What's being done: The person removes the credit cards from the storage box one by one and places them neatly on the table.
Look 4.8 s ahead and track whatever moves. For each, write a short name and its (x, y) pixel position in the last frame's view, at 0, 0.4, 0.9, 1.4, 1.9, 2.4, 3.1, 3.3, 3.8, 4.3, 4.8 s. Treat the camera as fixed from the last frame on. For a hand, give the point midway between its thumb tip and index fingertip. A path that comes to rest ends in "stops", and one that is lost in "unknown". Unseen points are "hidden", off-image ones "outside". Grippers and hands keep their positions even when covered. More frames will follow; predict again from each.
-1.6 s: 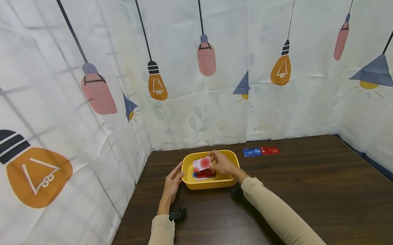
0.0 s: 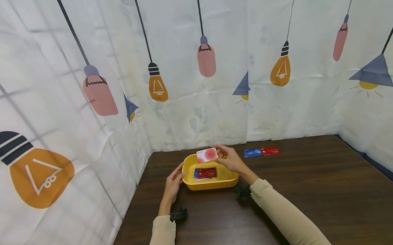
white card with red spot: (207, 155) (213, 157) (219, 158) (225, 160) (232, 159) (241, 157) (247, 155) (249, 155) (253, 157) (256, 160) (257, 162)
right hand: (208, 154) (215, 157) (221, 158) (227, 159) (235, 159) (243, 157) (249, 155) (252, 154) (256, 157) (258, 159) (259, 162)

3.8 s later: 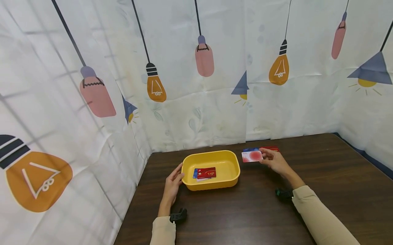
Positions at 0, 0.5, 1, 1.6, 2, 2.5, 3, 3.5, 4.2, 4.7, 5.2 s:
right hand: (255, 156) (257, 158) (258, 161) (258, 162) (257, 161) (258, 161) (258, 161) (258, 161) (243, 154) (220, 158) (207, 162)

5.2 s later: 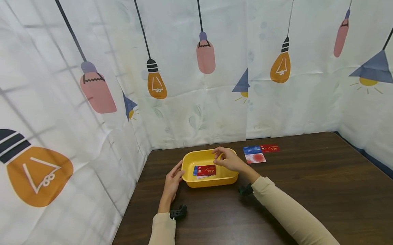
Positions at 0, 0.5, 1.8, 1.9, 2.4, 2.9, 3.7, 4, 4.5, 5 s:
red VIP card: (206, 170) (206, 170) (206, 170) (206, 170) (206, 168) (205, 166) (206, 160) (205, 157) (209, 153) (219, 152)
right hand: (207, 159) (204, 161) (206, 173) (206, 173) (205, 171) (204, 168) (203, 159) (203, 157) (207, 151) (218, 151)

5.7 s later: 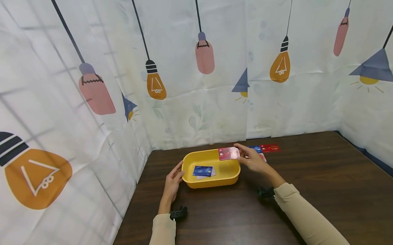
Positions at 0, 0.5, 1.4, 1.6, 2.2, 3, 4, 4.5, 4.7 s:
red VIP card: (229, 153) (238, 151) (254, 150) (260, 149) (270, 153) (276, 155) stops
right hand: (230, 152) (239, 150) (256, 149) (261, 149) (272, 151) (280, 154) (279, 156) stops

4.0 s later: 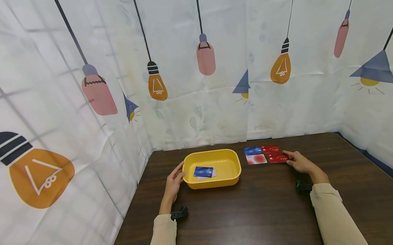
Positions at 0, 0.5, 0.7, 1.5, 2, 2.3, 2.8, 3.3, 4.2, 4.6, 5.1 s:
right hand: (280, 157) (281, 160) (280, 160) (279, 159) (278, 159) (278, 159) (270, 152) (246, 146) (205, 157) (200, 158) (200, 163)

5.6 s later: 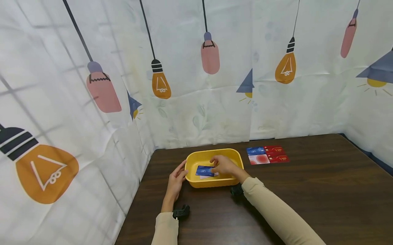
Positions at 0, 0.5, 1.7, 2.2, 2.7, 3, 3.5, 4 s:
blue VIP card: (205, 171) (205, 171) (206, 171) (205, 168) (206, 165) (205, 164) (204, 161) (205, 157)
right hand: (205, 169) (205, 173) (205, 173) (204, 169) (203, 164) (203, 163) (202, 161) (204, 156)

